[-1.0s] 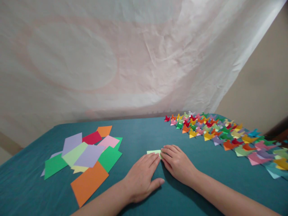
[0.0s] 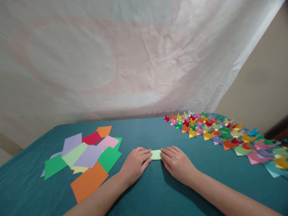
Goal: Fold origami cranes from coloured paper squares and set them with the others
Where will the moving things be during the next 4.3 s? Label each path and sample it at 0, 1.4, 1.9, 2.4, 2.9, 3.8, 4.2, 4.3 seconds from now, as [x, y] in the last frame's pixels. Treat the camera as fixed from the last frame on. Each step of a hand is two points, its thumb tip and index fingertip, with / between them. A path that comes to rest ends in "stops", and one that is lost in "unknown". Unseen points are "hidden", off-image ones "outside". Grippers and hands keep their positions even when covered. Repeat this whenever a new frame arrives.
left hand: [151, 160]/[155, 155] [151, 161]/[154, 157] [153, 164]/[154, 157] [154, 170]/[157, 159] [155, 169]/[156, 159] [154, 169]/[153, 162] [151, 168]/[148, 165] [151, 167]/[148, 165]
right hand: [163, 158]/[160, 157] [163, 158]/[160, 158] [164, 164]/[158, 158] [164, 167]/[157, 157] [170, 166]/[166, 160] [170, 166]/[169, 168] stops

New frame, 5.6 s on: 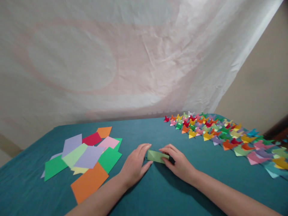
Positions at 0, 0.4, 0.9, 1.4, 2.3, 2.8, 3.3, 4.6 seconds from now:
light green origami paper: [157, 157] [158, 157] [157, 154] [156, 156] [154, 153] [154, 150] [155, 153] [156, 154]
left hand: [150, 162]/[152, 147] [148, 158]/[152, 151] [149, 160]/[154, 160] [149, 158]/[153, 154] [150, 158]/[154, 153] [147, 155]/[150, 156] [147, 157]/[151, 158] [148, 154]/[148, 157]
right hand: [165, 158]/[159, 153] [164, 159]/[160, 156] [168, 155]/[162, 155] [166, 159]/[162, 151] [164, 163]/[159, 156] [164, 160]/[157, 149] [167, 155]/[161, 152] [163, 153]/[167, 160]

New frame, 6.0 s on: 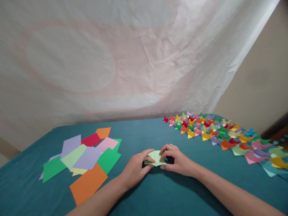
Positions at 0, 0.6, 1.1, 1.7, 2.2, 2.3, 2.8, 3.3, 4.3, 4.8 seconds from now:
left hand: [151, 167]/[155, 152] [155, 166]/[158, 152] [164, 190]/[163, 161] unknown
right hand: [162, 166]/[162, 163] [161, 154]/[165, 159] [161, 153]/[163, 156] [162, 154]/[159, 152] [162, 155]/[160, 152] [162, 155]/[160, 151] [163, 155]/[162, 153] [163, 155]/[162, 152] [162, 156]/[158, 155] [163, 156]/[157, 154]

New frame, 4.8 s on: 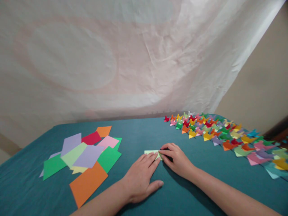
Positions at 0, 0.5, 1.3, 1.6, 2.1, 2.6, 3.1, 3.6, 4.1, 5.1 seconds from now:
right hand: [163, 156]/[158, 154] [163, 156]/[158, 155] [162, 161]/[154, 160] [161, 162]/[152, 159] [161, 165]/[154, 162] [163, 164]/[158, 163] [166, 164]/[164, 164] [162, 162]/[157, 159] [161, 163]/[159, 160] [169, 162]/[164, 161]

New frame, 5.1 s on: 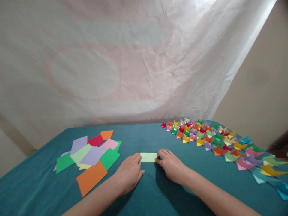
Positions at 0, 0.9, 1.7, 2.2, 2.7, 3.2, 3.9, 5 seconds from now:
light green origami paper: [149, 157] [149, 160] [155, 151] [154, 153] stops
left hand: [144, 171]/[144, 165] [139, 156]/[145, 151] [154, 153]/[153, 148] [152, 152]/[154, 149] [152, 151]/[155, 149] [152, 150]/[154, 148] [150, 151]/[153, 149] [154, 155]/[154, 149]
right hand: [160, 162]/[156, 162] [149, 161]/[151, 154] [158, 150]/[160, 155] [162, 149]/[162, 144] [160, 151]/[159, 146] [159, 152]/[159, 150] stops

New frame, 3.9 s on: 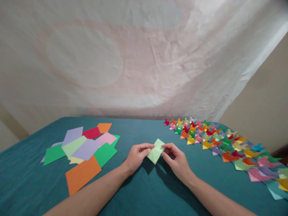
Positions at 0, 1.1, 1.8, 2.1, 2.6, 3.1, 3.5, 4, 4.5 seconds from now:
light green origami paper: [156, 152] [157, 154] [156, 155] [157, 155] [155, 154] [154, 155] [153, 158] [157, 155] [158, 156]
left hand: [152, 150]/[155, 148] [157, 155]/[157, 148] [157, 156]/[157, 154] [157, 154]/[156, 154] [155, 150]/[154, 151] [155, 150]/[155, 147] [157, 154]/[157, 153] [157, 154]/[157, 154] [157, 154]/[158, 156]
right hand: [163, 152]/[162, 149] [164, 153]/[162, 150] [163, 153]/[161, 154] [163, 153]/[162, 155] [163, 153]/[162, 155] [162, 154]/[163, 154] [160, 157]/[159, 156] [162, 154]/[162, 158] [162, 154]/[162, 156]

